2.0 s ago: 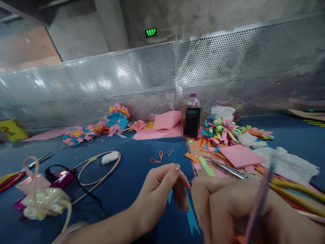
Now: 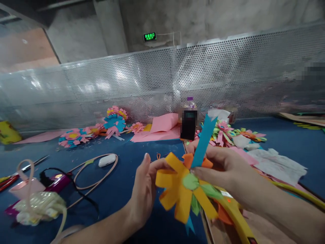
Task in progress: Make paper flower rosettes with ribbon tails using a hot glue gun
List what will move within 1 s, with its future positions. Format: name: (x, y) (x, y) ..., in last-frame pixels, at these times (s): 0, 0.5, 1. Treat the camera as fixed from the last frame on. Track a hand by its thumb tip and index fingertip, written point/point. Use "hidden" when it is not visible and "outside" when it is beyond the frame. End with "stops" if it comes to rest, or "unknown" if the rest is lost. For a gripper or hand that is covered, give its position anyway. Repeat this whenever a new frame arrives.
yellow and pink paper flower rosette: (190, 182) (185, 169) (194, 155)
left hand: (153, 152)/(177, 172) (185, 170)/(186, 173) (159, 146)/(169, 153)
right hand: (190, 171)/(188, 167) (188, 158)/(187, 162) (196, 143)/(208, 152)

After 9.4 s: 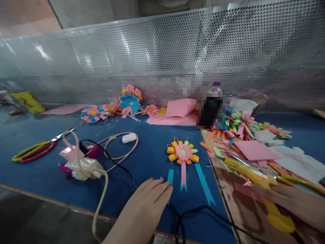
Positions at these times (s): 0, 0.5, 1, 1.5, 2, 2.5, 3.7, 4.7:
blue paper ribbon strip: (170, 183) (174, 173) (175, 168) (176, 168) (176, 167) (176, 167) (176, 168) (176, 171)
left hand: (161, 196)/(174, 190) (164, 187)/(176, 181) (170, 184)/(176, 179) (171, 185)/(176, 179) (170, 183)/(177, 176) (170, 184)/(178, 175) (180, 197)/(178, 176) (181, 200)/(177, 177)

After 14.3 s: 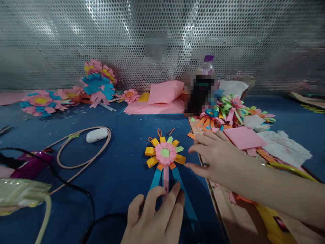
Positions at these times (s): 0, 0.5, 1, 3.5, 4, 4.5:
right hand: (188, 161)/(193, 156) (183, 159)/(186, 161) (184, 163)/(188, 164) (189, 165)/(176, 162) (190, 174)/(173, 165) (180, 151)/(177, 151)

